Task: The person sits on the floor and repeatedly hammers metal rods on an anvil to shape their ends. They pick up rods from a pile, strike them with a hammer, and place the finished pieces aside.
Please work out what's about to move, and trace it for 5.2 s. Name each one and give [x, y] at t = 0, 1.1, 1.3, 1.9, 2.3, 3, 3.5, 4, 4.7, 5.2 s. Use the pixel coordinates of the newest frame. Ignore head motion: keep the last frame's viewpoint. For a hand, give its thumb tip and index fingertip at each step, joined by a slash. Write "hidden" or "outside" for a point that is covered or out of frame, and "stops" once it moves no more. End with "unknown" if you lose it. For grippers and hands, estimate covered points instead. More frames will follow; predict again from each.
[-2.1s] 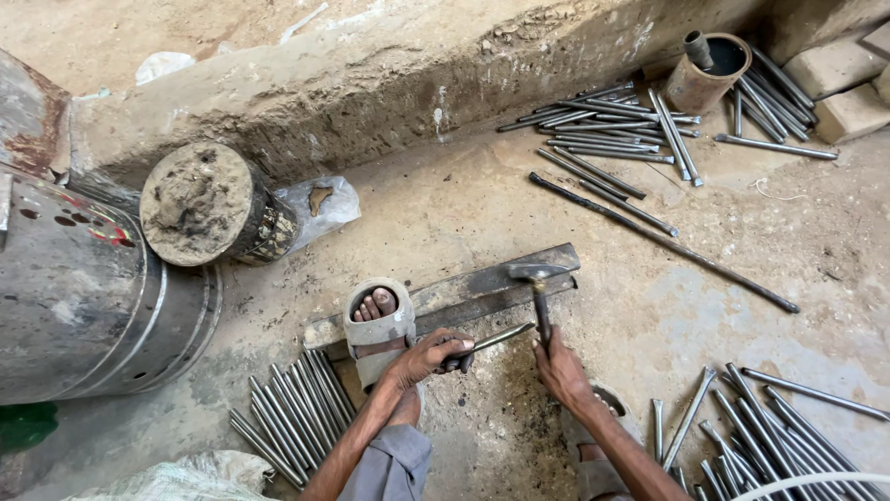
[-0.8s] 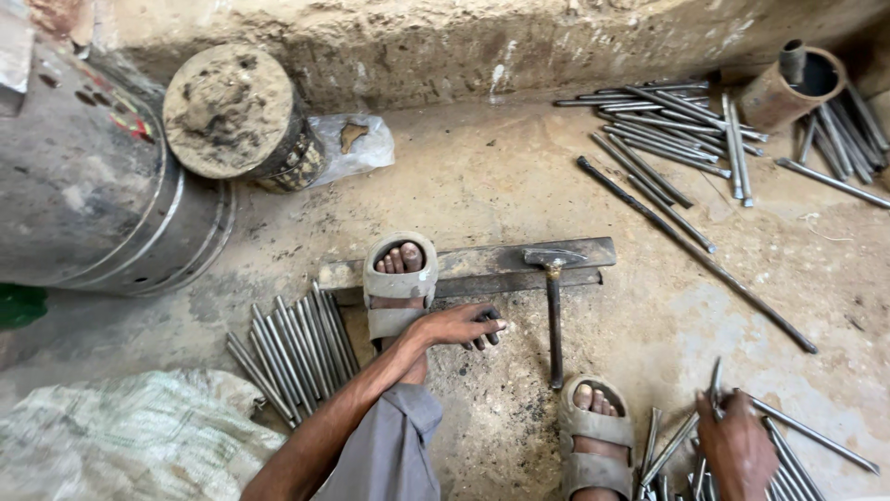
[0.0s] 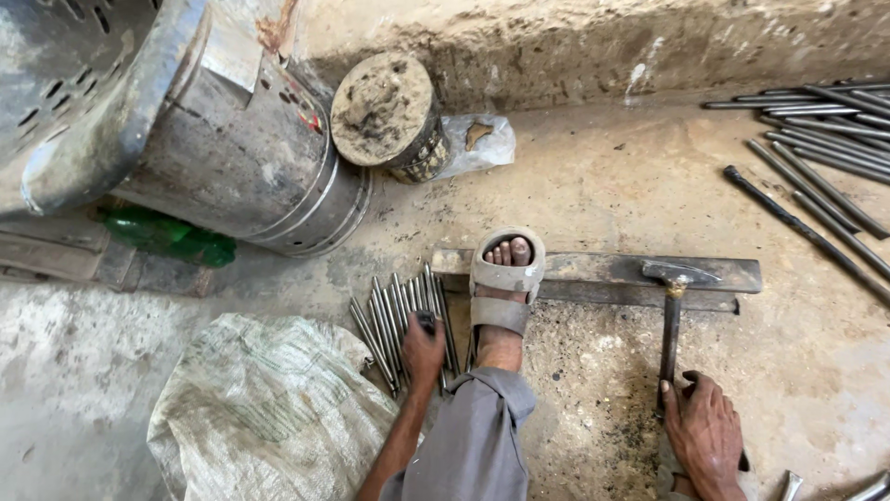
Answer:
hammer: [672, 323] [672, 313] [672, 311] [685, 323] [688, 320] [732, 338] [717, 332] [868, 297] [733, 334] [699, 326]
steel rod: hidden [430, 302] [460, 262] [585, 276] [597, 312] [617, 306] [612, 298] [616, 298] [613, 300] [609, 300]
left hand: [438, 310]/[421, 309] [433, 319]/[433, 311] [473, 280]/[470, 269] [600, 286]/[603, 280] [589, 342]/[622, 322] [592, 320]/[590, 305] [582, 314]/[579, 302] [586, 315]/[585, 302] [579, 313]/[583, 299] [580, 318]/[581, 307]
right hand: [667, 387]/[698, 376] [659, 359]/[679, 362] [654, 347]/[664, 354] [675, 364]/[683, 360] [679, 365]/[687, 360] [717, 380]/[732, 376] [717, 378]/[697, 390] [827, 363]/[782, 369] [730, 367]/[740, 358] [706, 353]/[700, 357]

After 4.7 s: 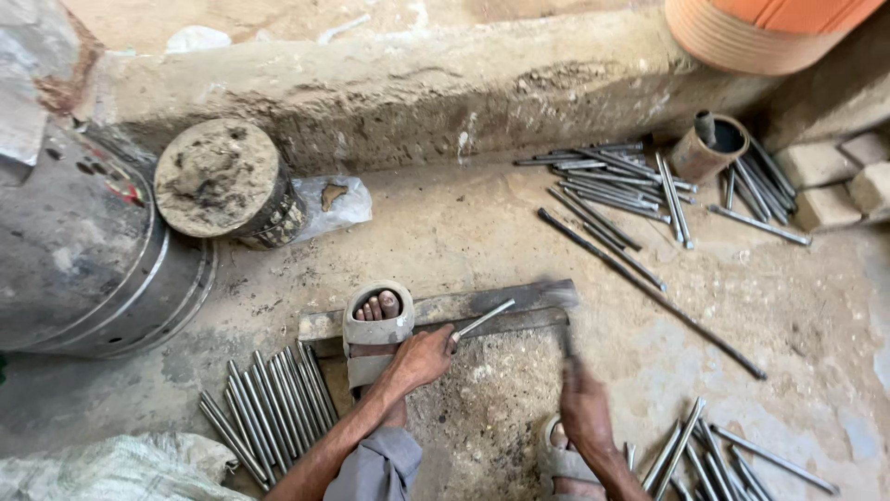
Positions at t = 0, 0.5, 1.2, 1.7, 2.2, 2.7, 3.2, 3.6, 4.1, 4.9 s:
hammer: [563, 331] [538, 330] [561, 330] [549, 338] [537, 311] [547, 320] [527, 323] [528, 334] stops
right hand: [569, 361]/[574, 352] [551, 355]/[547, 360] [576, 366]/[568, 392] [558, 373]/[556, 394] [554, 351]/[544, 360] [558, 354]/[551, 368] [545, 359]/[544, 378] [536, 356]/[544, 379] [535, 351]/[542, 373] [546, 366]/[544, 394]

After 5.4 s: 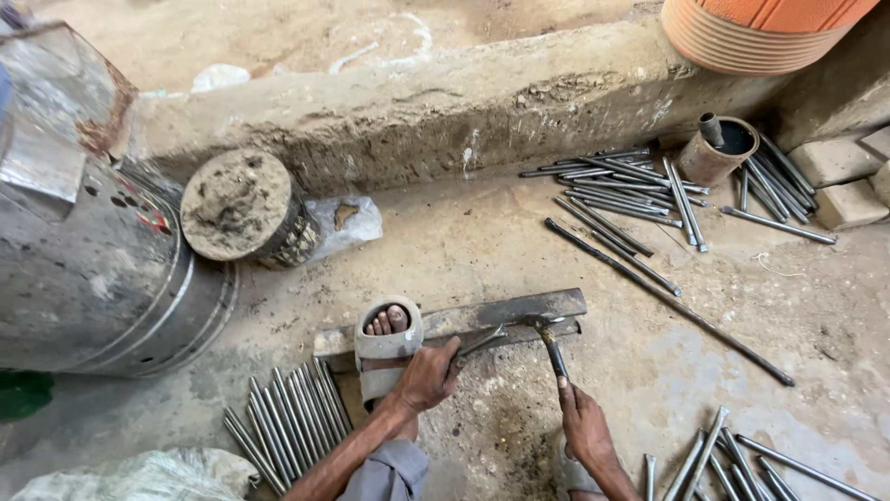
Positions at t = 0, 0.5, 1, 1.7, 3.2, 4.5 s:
hammer: [553, 354] [554, 354] [561, 345] [545, 347] [561, 324] [546, 337]
steel rod: [464, 349] [477, 338] [480, 357] [479, 339] stops
right hand: [563, 380]/[565, 403] [565, 382]/[556, 408] [577, 381]/[572, 401] [562, 378]/[564, 399] [574, 352]/[572, 364] [559, 353]/[564, 368]

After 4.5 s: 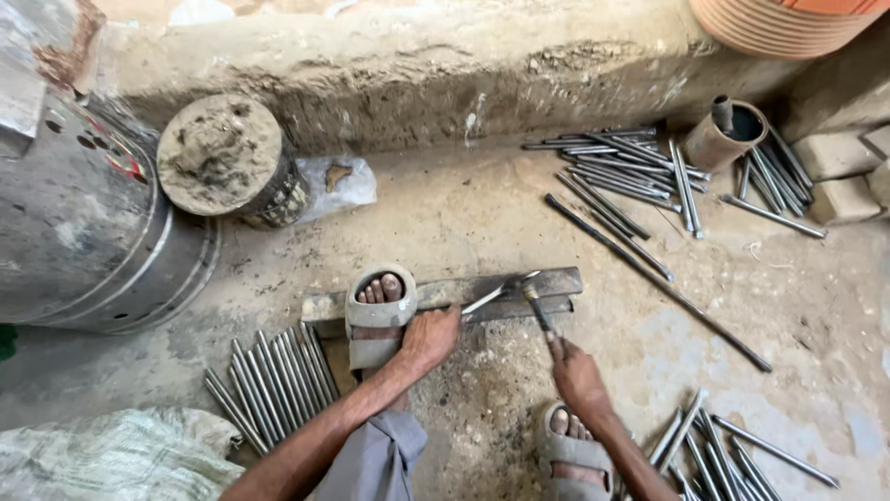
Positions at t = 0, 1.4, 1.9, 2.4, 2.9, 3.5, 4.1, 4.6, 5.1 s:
steel rod: [469, 309] [458, 329] [469, 319] [469, 311] [469, 312] [470, 309] [468, 307] stops
left hand: [456, 323]/[451, 320] [459, 332]/[450, 331] [455, 326]/[447, 318] [451, 327]/[446, 317] [455, 329]/[446, 322] [446, 327]/[444, 316] [438, 326]/[441, 317] [441, 326]/[443, 313] [439, 313]/[440, 305]
right hand: [551, 328]/[554, 343] [546, 340]/[538, 365] [557, 350]/[547, 372] [562, 362]/[552, 381] [553, 352]/[546, 368] [554, 344]/[549, 367] [562, 334]/[561, 338] [548, 328]/[551, 342] [561, 325]/[562, 344]

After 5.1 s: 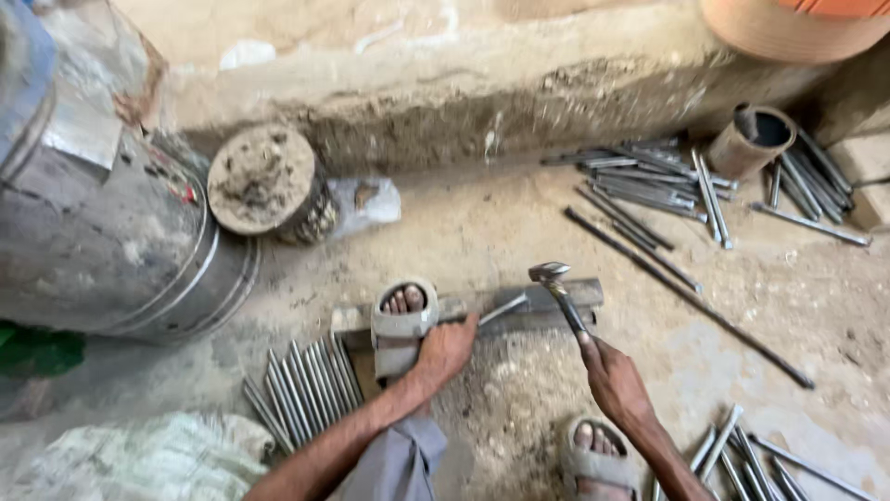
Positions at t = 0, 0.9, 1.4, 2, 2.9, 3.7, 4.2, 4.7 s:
hammer: [567, 306] [560, 303] [554, 309] [561, 315] [569, 335] [572, 335] [547, 328] [581, 301]
steel rod: [489, 316] [487, 315] [487, 315] [487, 315] [481, 350] [489, 325] stops
left hand: [464, 325]/[465, 317] [468, 328]/[469, 322] [466, 325]/[467, 319] [465, 330]/[468, 318] [482, 353]/[479, 346] [474, 338]/[470, 332] stops
right hand: [588, 337]/[590, 357] [580, 331]/[581, 356] [570, 334]/[575, 354] [576, 350]/[571, 366] [578, 361]/[570, 390] [584, 370]/[575, 384] [562, 355]/[562, 375] [589, 352]/[576, 364]

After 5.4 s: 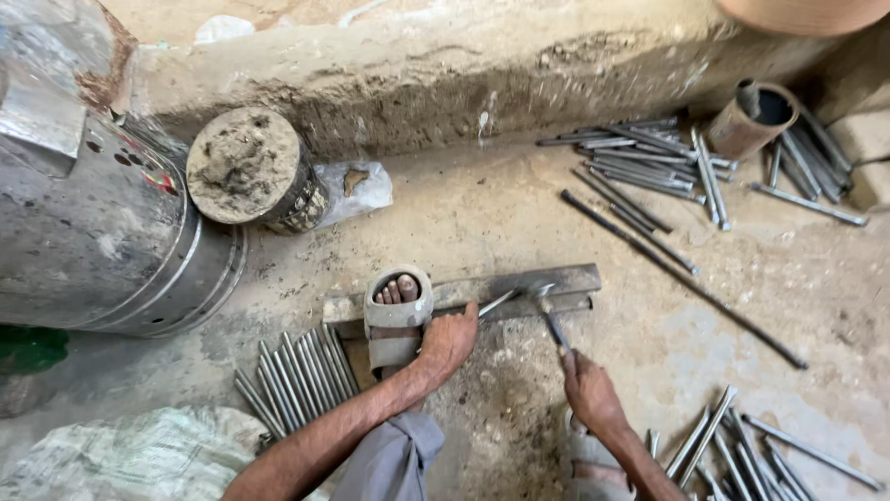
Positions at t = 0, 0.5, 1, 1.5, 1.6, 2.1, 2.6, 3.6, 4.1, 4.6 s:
hammer: [552, 323] [560, 333] [555, 344] [551, 357] [550, 356] [551, 348] [553, 350] [556, 349] stops
steel rod: [483, 310] [486, 303] [706, 397] [720, 438] [720, 438] hidden hidden hidden hidden hidden
steel rod: hidden hidden hidden hidden hidden hidden hidden hidden [338, 347] [428, 321]
left hand: [467, 323]/[465, 317] [475, 325]/[465, 306] [695, 454]/[669, 419] [539, 320]/[539, 316] [460, 301]/[469, 295] [275, 449]/[267, 443] [335, 417]/[303, 415] [322, 381]/[310, 384] [353, 354]/[345, 342] [437, 328]/[438, 308]
right hand: [563, 349]/[569, 369] [571, 362]/[570, 383] [551, 368]/[553, 388] [558, 377]/[559, 391] [557, 377]/[560, 393] [552, 355]/[554, 393] [557, 358]/[554, 391] [560, 359]/[554, 387] [566, 368]/[561, 392] [573, 374]/[563, 398]

